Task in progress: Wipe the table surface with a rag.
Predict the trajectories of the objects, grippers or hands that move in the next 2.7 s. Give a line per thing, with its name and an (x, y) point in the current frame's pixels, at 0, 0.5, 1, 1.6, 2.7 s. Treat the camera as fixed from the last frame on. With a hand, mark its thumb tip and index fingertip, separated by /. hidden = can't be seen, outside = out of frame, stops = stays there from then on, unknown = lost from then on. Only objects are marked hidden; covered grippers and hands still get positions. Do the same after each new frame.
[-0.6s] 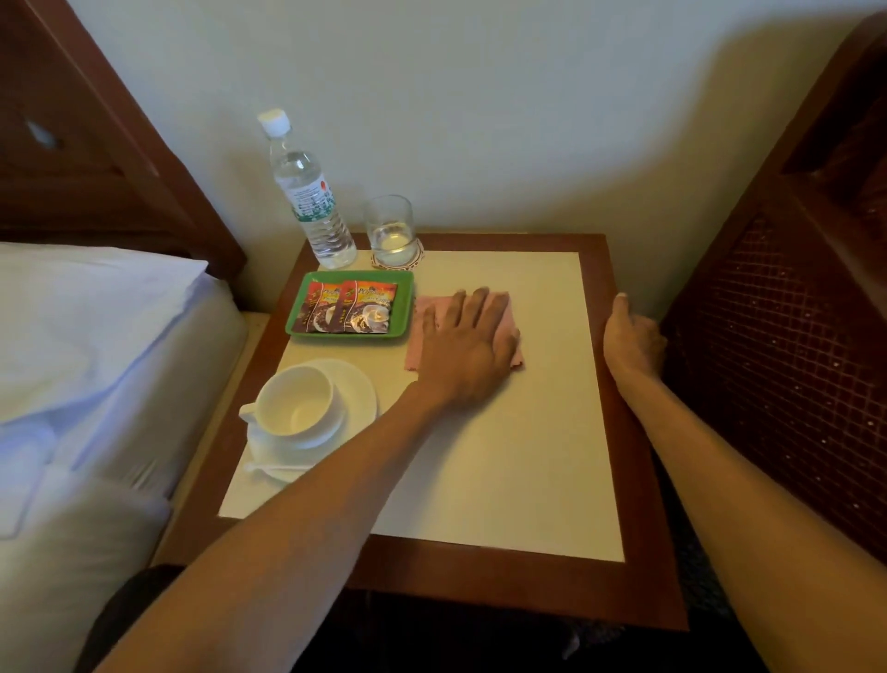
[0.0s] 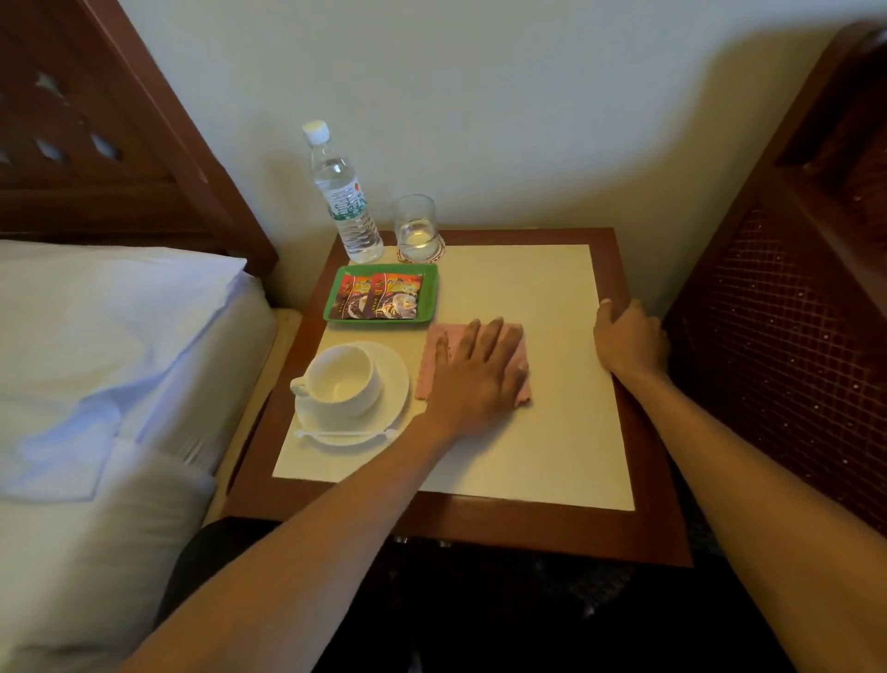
pink rag: (474, 364) (475, 357) (457, 457) (461, 488) (568, 352)
left hand: (515, 365)/(513, 326) (514, 354)/(510, 321) (506, 464)/(505, 416) (510, 500)/(508, 446) (617, 361)/(629, 332)
right hand: (607, 300)/(625, 314) (606, 351)/(646, 338) (609, 386)/(657, 368) (596, 391)/(643, 369) (670, 338)/(631, 357)

